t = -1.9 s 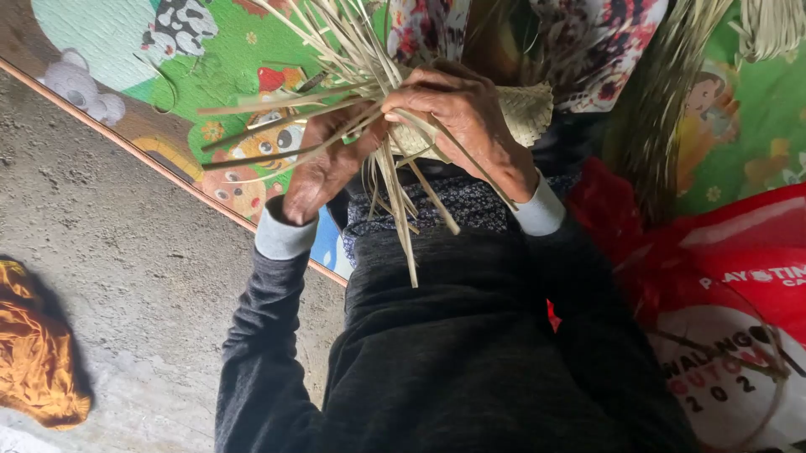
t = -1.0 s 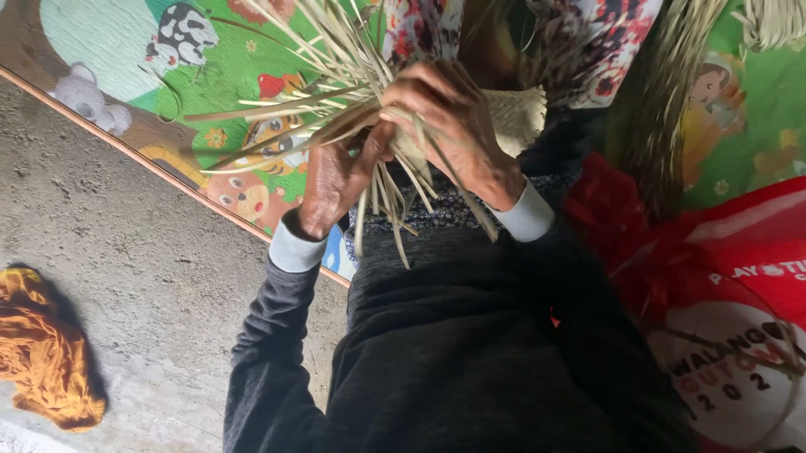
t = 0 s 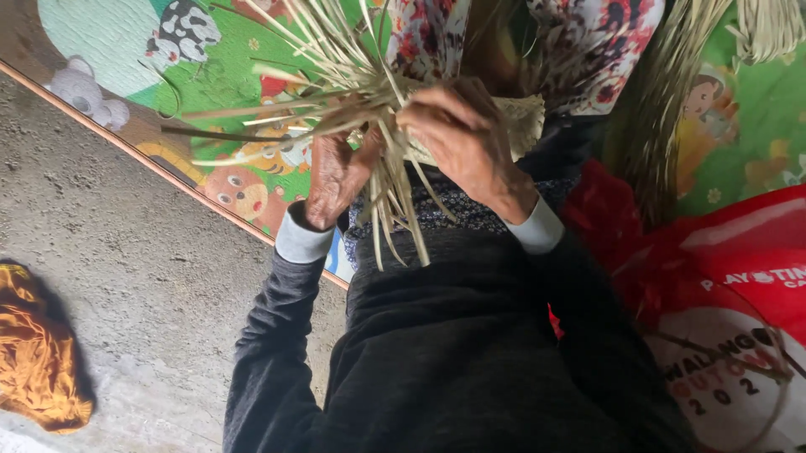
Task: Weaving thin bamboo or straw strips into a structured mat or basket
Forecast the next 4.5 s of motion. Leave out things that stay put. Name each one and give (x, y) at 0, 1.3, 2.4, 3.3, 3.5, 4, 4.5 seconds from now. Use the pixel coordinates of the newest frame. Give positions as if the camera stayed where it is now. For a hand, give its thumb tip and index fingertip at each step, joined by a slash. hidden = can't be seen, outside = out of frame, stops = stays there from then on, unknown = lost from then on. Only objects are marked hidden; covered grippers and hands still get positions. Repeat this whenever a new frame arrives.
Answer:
partly woven straw basket with loose strips: (409, 107) (421, 101) (477, 95) (475, 80) (443, 75) (417, 63) (398, 60)
left hand: (389, 126)/(384, 111) (392, 105)/(395, 90) (433, 109)/(429, 103) (439, 101)/(434, 76) (420, 94)/(392, 51) (334, 83)/(369, 70) (379, 97)/(381, 84)
right hand: (401, 119)/(399, 116) (411, 116)/(418, 114) (473, 160)/(461, 158) (481, 114)/(502, 84) (441, 117)/(466, 74) (440, 114)/(462, 63) (414, 105)/(422, 66)

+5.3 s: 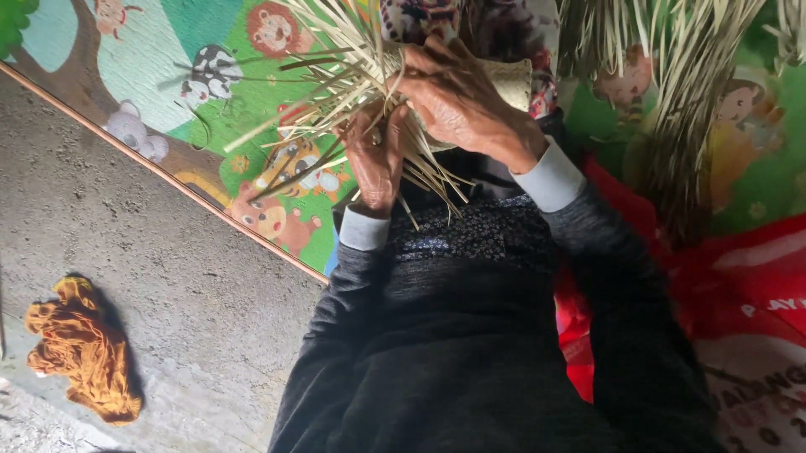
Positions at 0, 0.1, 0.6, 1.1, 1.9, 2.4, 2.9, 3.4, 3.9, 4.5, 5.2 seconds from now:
partly woven straw basket with loose strips: (409, 82) (407, 83) (407, 86) (404, 91) (413, 97) (416, 101) (428, 106) (427, 107) (425, 103) (420, 103) (410, 117)
left hand: (410, 115)/(396, 105) (409, 114)/(394, 111) (409, 112)/(381, 98) (406, 113)/(387, 102) (408, 120)/(360, 94) (410, 123)/(356, 97) (403, 106)/(392, 112) (388, 87)/(384, 112) (389, 85)/(395, 112) (397, 85)/(400, 108) (378, 117)/(390, 124)
right hand: (410, 94)/(400, 89) (409, 95)/(405, 92) (406, 88)/(414, 75) (407, 85)/(373, 78) (404, 94)/(384, 86) (409, 97)/(395, 96) (399, 73)/(403, 64) (407, 75)/(405, 68) (397, 66)/(400, 61) (392, 76)/(419, 49) (399, 110)/(391, 95)

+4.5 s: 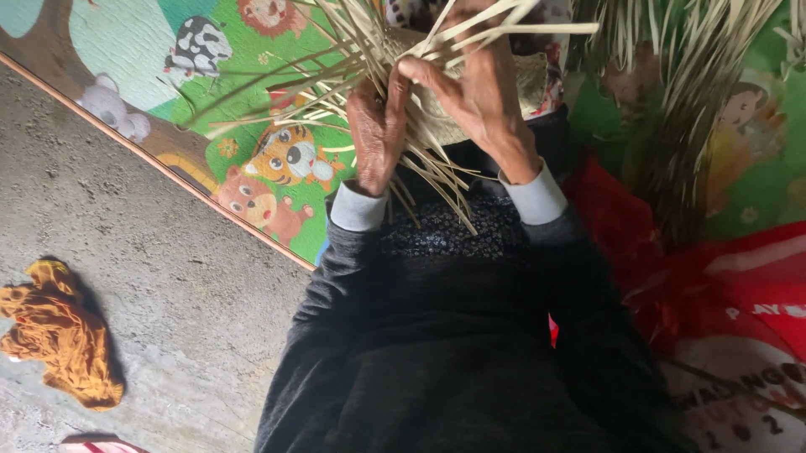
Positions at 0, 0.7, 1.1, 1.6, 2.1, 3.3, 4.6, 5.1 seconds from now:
partly woven straw basket with loose strips: (428, 96) (417, 109) (407, 102) (415, 107) (415, 103) (419, 102) (418, 82) (412, 76)
left hand: (404, 75)/(404, 99) (385, 107)/(394, 115) (397, 109)/(404, 102) (406, 112)/(398, 97) (389, 106)/(377, 94) (389, 112)/(382, 99) (391, 92)/(400, 109) (399, 100)/(405, 92)
right hand: (403, 64)/(433, 38) (407, 101)/(399, 85) (384, 118)/(369, 71) (383, 103)/(372, 86) (387, 103)/(364, 76) (375, 121)/(362, 87) (390, 98)/(413, 85) (395, 102)/(398, 82)

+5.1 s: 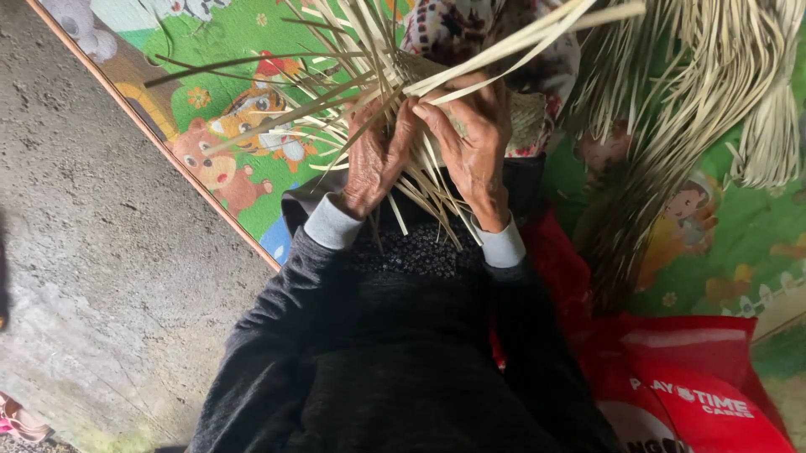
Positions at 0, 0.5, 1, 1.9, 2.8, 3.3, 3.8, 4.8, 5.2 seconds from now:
partly woven straw basket with loose strips: (435, 91) (433, 88) (427, 100) (431, 111) (432, 90) (427, 105) (437, 136) (453, 136) (450, 136)
left hand: (416, 109)/(420, 103) (374, 103)/(376, 84) (331, 167)/(375, 124) (401, 138)/(408, 121) (396, 131)/(398, 131) (405, 143)/(408, 141) (417, 145)/(423, 142) (421, 128)/(428, 125) (430, 140)/(439, 134)
right hand: (411, 110)/(420, 92) (413, 109)/(409, 101) (429, 106)/(422, 98) (429, 116)/(416, 98) (429, 122)/(402, 119) (420, 133)/(401, 134) (428, 132)/(414, 115) (441, 129)/(442, 124) (440, 122)/(440, 111)

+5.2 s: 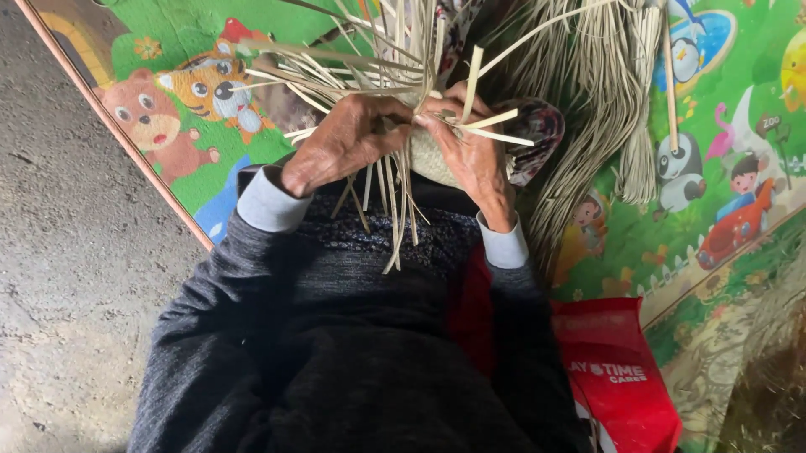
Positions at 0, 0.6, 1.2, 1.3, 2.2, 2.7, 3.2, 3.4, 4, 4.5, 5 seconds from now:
partly woven straw basket with loose strips: (426, 132) (427, 113) (426, 115) (428, 107) (456, 63) (459, 69) (454, 69) (452, 68) (460, 67) (459, 67) (456, 72)
left hand: (407, 133)/(415, 129) (405, 118)/(413, 118) (410, 128)/(414, 123) (408, 118)/(409, 125) (438, 100)/(444, 87) (431, 91)/(431, 101) (432, 95)/(437, 79) (438, 102)/(432, 98) (437, 96)/(436, 86) (427, 95)/(437, 88) (413, 97)/(413, 92)
right hand: (418, 118)/(420, 108) (415, 121)/(412, 112) (419, 122)/(422, 113) (414, 137)/(415, 125) (450, 87)/(455, 73) (445, 113)/(457, 92) (442, 107)/(436, 98) (449, 95)/(444, 87) (447, 92)/(446, 83) (449, 98)/(438, 83) (439, 101)/(455, 77)

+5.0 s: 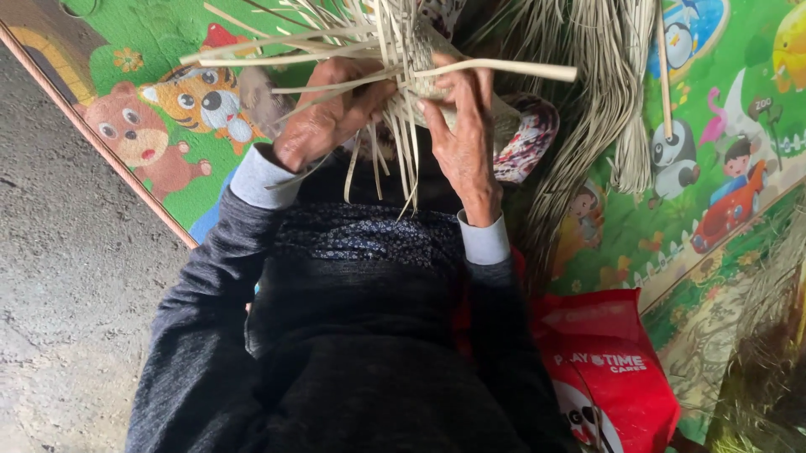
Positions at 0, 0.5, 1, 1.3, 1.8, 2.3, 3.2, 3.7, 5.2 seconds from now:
partly woven straw basket with loose strips: (435, 69) (433, 67) (435, 61) (436, 65) (436, 59) (422, 80) (422, 75) (442, 66) (437, 69)
left hand: (393, 95)/(392, 90) (396, 95)/(401, 98) (399, 98)/(399, 103) (397, 110)/(404, 94) (401, 93)/(405, 82) (387, 95)/(405, 87) (398, 105)/(401, 102) (399, 88)/(404, 86) (403, 82)/(405, 90)
right hand: (419, 99)/(434, 74) (412, 102)/(413, 77) (417, 106)/(405, 62) (395, 96)/(406, 94) (402, 87)/(399, 77) (409, 92)/(403, 82) (404, 91)/(403, 78) (405, 103)/(408, 85) (409, 101)/(410, 95)

